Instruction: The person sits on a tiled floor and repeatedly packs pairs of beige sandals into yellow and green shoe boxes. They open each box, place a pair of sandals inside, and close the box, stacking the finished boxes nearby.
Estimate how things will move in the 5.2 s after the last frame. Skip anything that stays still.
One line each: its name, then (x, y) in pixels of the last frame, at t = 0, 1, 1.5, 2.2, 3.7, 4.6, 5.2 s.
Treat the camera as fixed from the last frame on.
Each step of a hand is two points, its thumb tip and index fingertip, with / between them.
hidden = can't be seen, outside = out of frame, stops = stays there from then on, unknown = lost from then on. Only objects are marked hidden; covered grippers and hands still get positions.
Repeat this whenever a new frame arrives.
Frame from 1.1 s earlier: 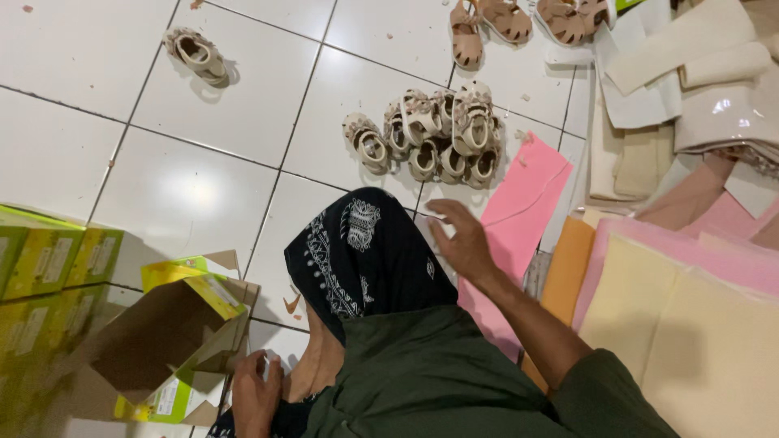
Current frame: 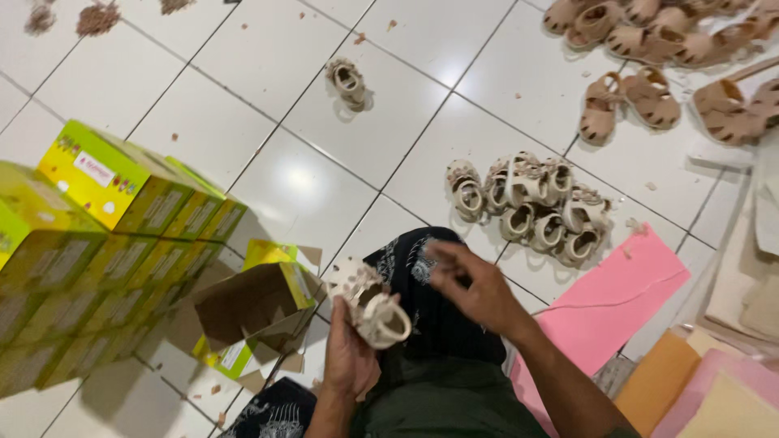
beige flower sandal: (369, 302) (358, 327) (354, 318) (368, 306) (344, 305) (327, 333) (308, 352)
beige flower sandal: (525, 179) (526, 186) (458, 240) (423, 261) (360, 220) stops
beige flower sandal: (465, 190) (465, 190) (465, 190) (465, 190) (465, 190) (354, 299) (316, 331)
left hand: (334, 301)/(371, 284) (318, 320)/(364, 300) (311, 322)/(356, 293) (318, 317)/(357, 294) (302, 314)/(334, 286) (274, 357)/(307, 325) (256, 381)/(280, 352)
right hand: (445, 270)/(440, 249) (511, 186)/(532, 181) (461, 286)/(466, 277) (422, 289)/(421, 272) (461, 212)/(474, 204) (379, 307)/(381, 295) (353, 335)/(351, 325)

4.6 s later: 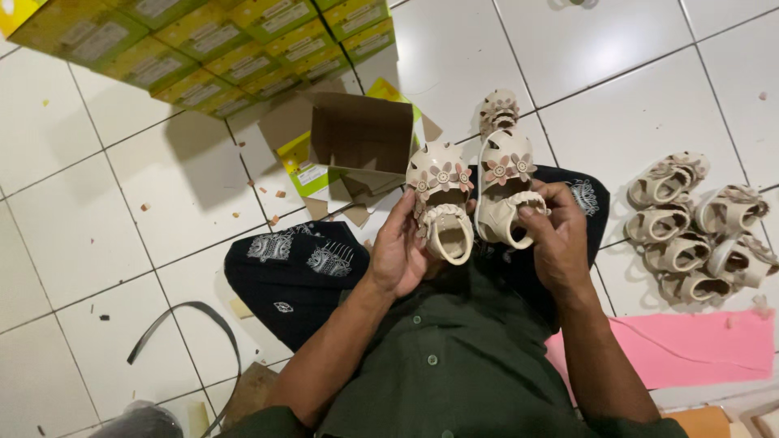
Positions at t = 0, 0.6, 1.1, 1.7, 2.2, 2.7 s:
beige flower sandal: (441, 202) (403, 209) (404, 211) (408, 215) (400, 217) (403, 219)
beige flower sandal: (508, 186) (454, 192) (459, 194) (458, 201) (447, 203) (449, 206)
left hand: (407, 191)/(450, 182) (372, 202)/(404, 192) (373, 203)/(406, 194) (377, 206)/(411, 197) (369, 210)/(403, 201) (372, 215)/(405, 203)
right hand: (526, 209)/(533, 199) (488, 218)/(488, 208) (498, 213)/(492, 209) (491, 227)/(490, 214) (481, 226)/(478, 214) (482, 232)/(479, 220)

